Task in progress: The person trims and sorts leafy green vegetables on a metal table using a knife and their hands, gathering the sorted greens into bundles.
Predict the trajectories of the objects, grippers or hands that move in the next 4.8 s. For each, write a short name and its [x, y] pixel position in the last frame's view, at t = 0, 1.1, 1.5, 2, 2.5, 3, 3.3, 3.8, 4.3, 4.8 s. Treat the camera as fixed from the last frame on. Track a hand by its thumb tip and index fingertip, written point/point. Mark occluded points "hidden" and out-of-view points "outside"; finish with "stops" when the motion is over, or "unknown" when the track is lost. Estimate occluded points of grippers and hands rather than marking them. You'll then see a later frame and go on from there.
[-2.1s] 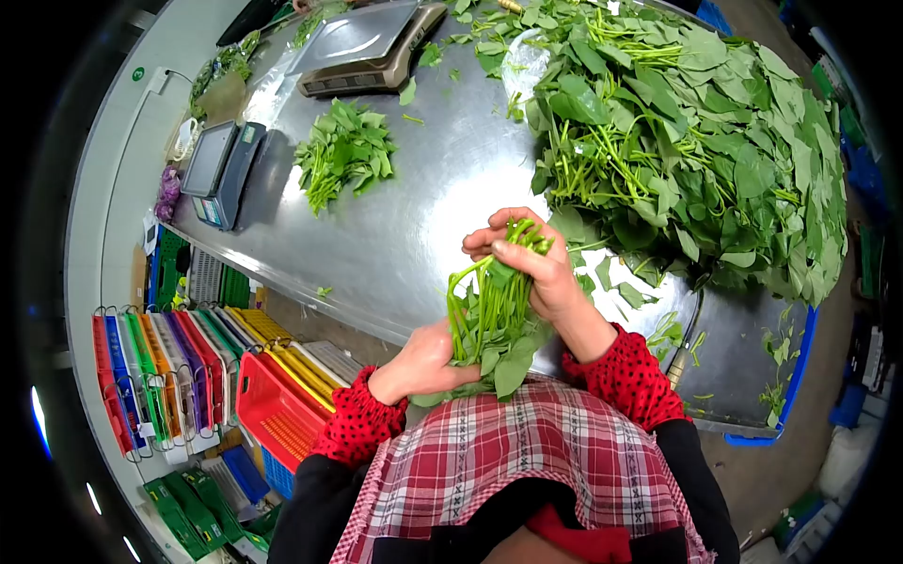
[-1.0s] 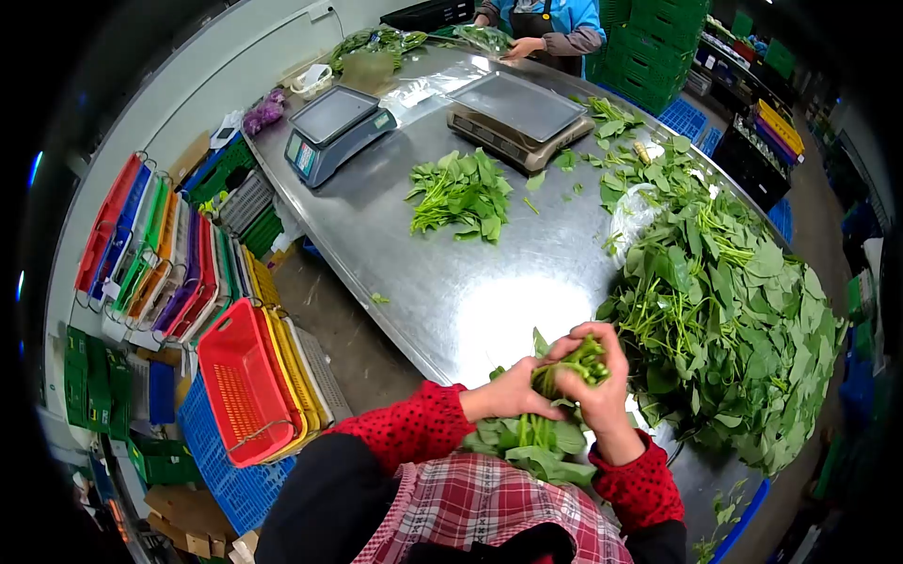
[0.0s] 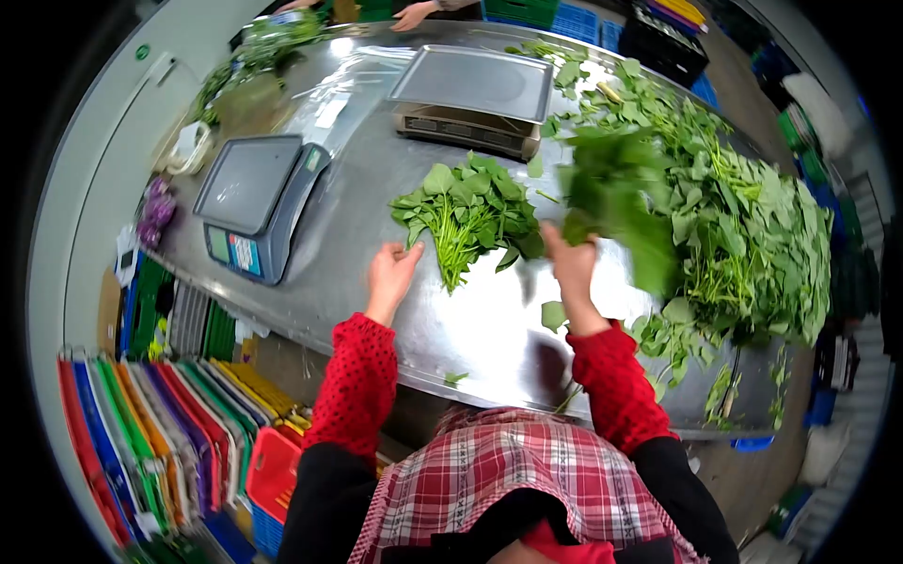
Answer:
bunch of leafy greens: [618, 197] [515, 18] [510, 62] [514, 72] stops
small bunch of leafy greens: [466, 214] [451, 16] [460, 55] hidden hidden hidden hidden hidden hidden hidden
curved knife with wooden handle: [732, 385] [732, 385] [732, 385] [732, 385] [734, 380] [755, 396] [755, 397] [724, 384] [731, 377] [754, 365]
single leafy sprig: hidden hidden hidden hidden hidden [691, 398] [684, 396] [708, 384] [703, 389] [675, 388]
heap of leaf trimmings: [666, 343] [666, 343] [666, 343] [666, 343] [697, 377] [725, 389] stops
left hand: [423, 249]/[404, 248] [476, 46]/[457, 49] [464, 75]/[439, 77] [573, 271]/[561, 236] [707, 393]/[716, 361] [687, 408]/[705, 365] [692, 381]/[689, 377] [716, 372]/[712, 363] [707, 389]/[704, 384] [706, 371]/[707, 367]
right hand: [546, 226]/[551, 237] [486, 52]/[494, 69] [491, 88]/[513, 85] [604, 395]/[606, 391] [731, 405]/[738, 402] [745, 410]/[748, 414] [750, 406]/[752, 411] [721, 402]/[714, 394] [719, 396]/[716, 392] [745, 388]/[741, 384]

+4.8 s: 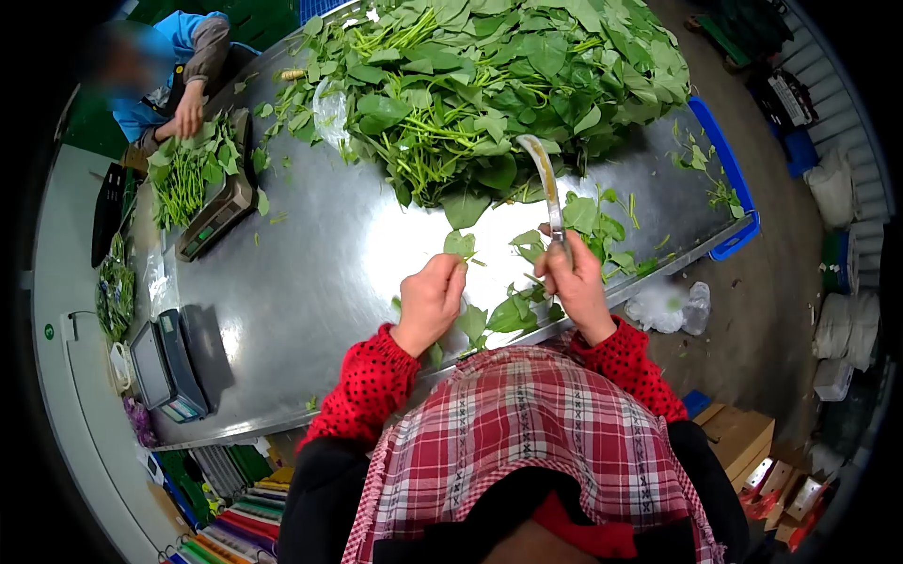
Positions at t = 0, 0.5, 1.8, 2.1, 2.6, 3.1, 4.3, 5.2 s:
curved knife with wooden handle: [552, 204] [534, 282] [774, 183] hidden hidden hidden [634, 208] [618, 229]
single leafy sprig: [449, 310] [425, 333] hidden hidden [274, 295] stops
heap of leaf trimmings: [593, 237] [593, 237] [727, 153] [726, 163] hidden hidden hidden hidden
left hand: [463, 272]/[462, 265] [429, 267]/[442, 272] [732, 170]/[726, 138] [703, 227]/[699, 196] [702, 233]/[696, 201] [695, 235]/[690, 211] [465, 342]/[427, 322] [455, 343]/[427, 324]
right hand: [545, 250]/[541, 247] [531, 296]/[545, 287] [773, 172]/[762, 171] [752, 227]/[745, 233] [716, 233]/[720, 239] [767, 245]/[770, 253] [638, 240]/[648, 240] [630, 249]/[640, 244]

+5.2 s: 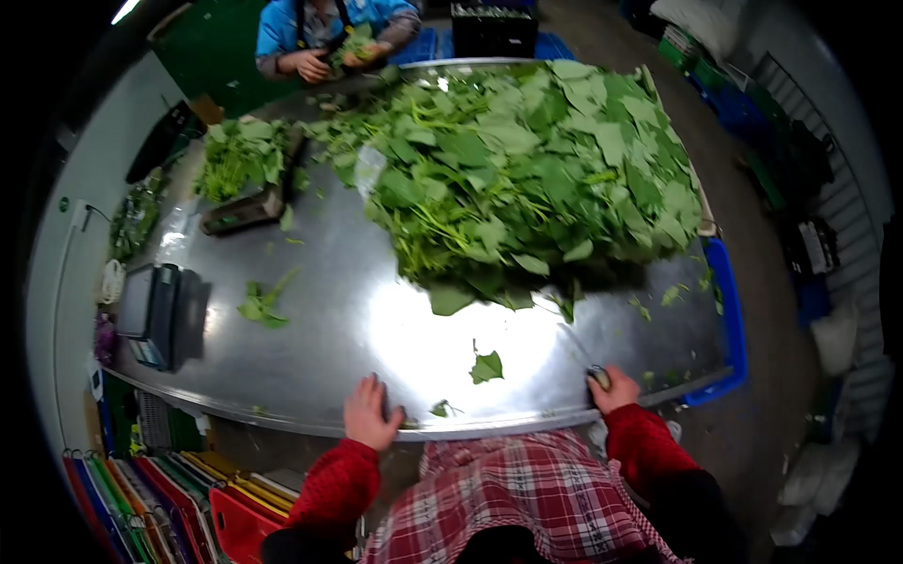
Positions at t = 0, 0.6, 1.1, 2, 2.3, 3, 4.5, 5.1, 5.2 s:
curved knife with wooden handle: [586, 358] [543, 370] [538, 335] stops
bunch of long-stemmed greens: hidden hidden hidden [419, 225] [410, 211] [413, 220] [382, 217] [333, 302] [334, 300]
left hand: [399, 411]/[381, 386] [392, 352]/[372, 340] [450, 223]/[398, 224] [402, 212]/[394, 212] [386, 201]/[382, 194] [426, 215]/[398, 193] [378, 211]/[384, 208] [350, 321]/[339, 314] [352, 324]/[343, 315]
right hand: [591, 379]/[604, 377] [554, 356]/[560, 348] [532, 124]/[558, 54] [455, 245]/[459, 228] [441, 242]/[447, 229] [447, 251]/[448, 236] [391, 233]/[395, 231] [437, 231]/[453, 224] [439, 223]/[450, 220]

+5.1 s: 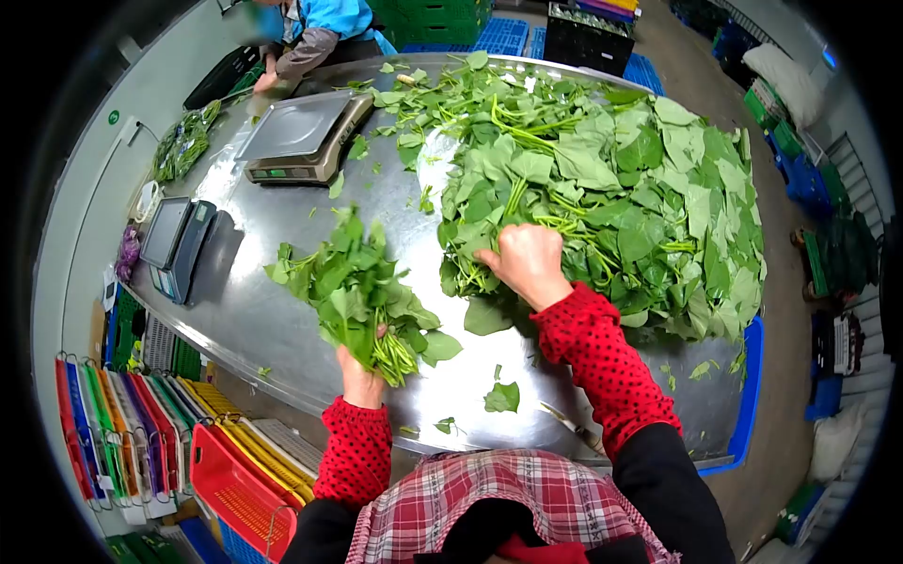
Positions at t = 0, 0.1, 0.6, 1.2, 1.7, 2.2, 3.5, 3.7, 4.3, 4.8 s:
curved knife with wooden handle: [576, 429] [576, 429] hidden hidden hidden hidden [574, 429] [571, 439] [478, 381] [484, 384]
bunch of long-stemmed greens: [364, 299] [365, 298] [374, 321] [388, 341] [409, 337] [417, 339] [426, 335] [419, 329] [407, 350] [408, 352]
handful of leafy stems: [511, 209] [512, 198] [440, 201] [432, 291] hidden hidden hidden hidden hidden hidden
left hand: [377, 324]/[367, 312] [378, 328]/[371, 315] [402, 361]/[371, 348] [386, 365]/[397, 360] [414, 362]/[428, 353] [408, 378]/[407, 380] [441, 354]/[475, 339] [435, 362]/[451, 339] [434, 362]/[432, 341] [433, 355]/[431, 341]
right hand: [493, 255]/[511, 252] [497, 247]/[510, 247] [445, 298]/[467, 300] [427, 349]/[443, 347] [437, 378]/[453, 335] [471, 382]/[479, 355] [575, 448]/[582, 431] [578, 453]/[586, 437] [471, 388]/[479, 378] [466, 372]/[479, 365]

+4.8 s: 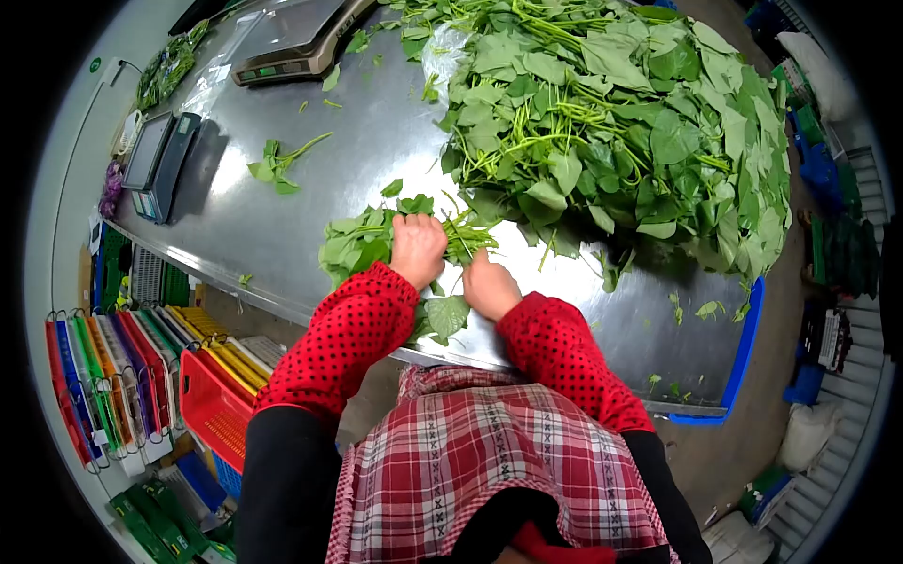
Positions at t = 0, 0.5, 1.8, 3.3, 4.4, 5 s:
curved knife with wooden handle: [489, 279] [497, 280] [588, 322] [585, 335] stops
bunch of long-stemmed greens: [402, 247] [418, 307] [425, 297] [440, 305] [463, 308] [465, 298]
left hand: [429, 251]/[428, 235] [452, 257]/[447, 243] [426, 240]/[464, 229] [399, 288]/[388, 251] [469, 312]/[473, 308] [463, 311]/[461, 296]
right hand: [466, 272]/[480, 265] [489, 291]/[503, 278] [583, 337]/[606, 305] [480, 305]/[489, 297] [473, 314]/[479, 294] [464, 350]/[456, 334]

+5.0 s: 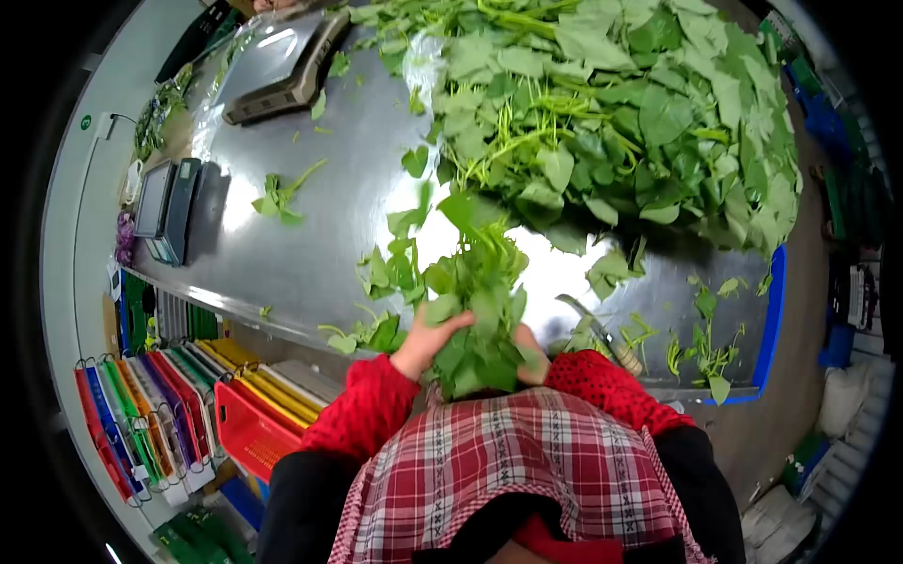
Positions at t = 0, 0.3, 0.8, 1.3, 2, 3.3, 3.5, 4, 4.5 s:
bunch of long-stemmed greens: [477, 307] [469, 314] [363, 419] [376, 392] [407, 377] [422, 381] [419, 382] [421, 390] [423, 392]
left hand: [473, 322]/[471, 306] [472, 317]/[473, 307] [365, 465]/[367, 419] [375, 432]/[386, 390] [408, 414]/[421, 367] [406, 419]/[411, 389] [404, 421]/[414, 393] [413, 428]/[417, 394] [415, 427]/[417, 385]
right hand: [483, 358]/[475, 342] [471, 341]/[462, 324] [381, 319]/[372, 307] [511, 324]/[510, 309] [435, 294]/[444, 282] [500, 179]/[490, 199] [466, 275]/[472, 279] [465, 236]/[463, 254] [436, 325]/[413, 294]

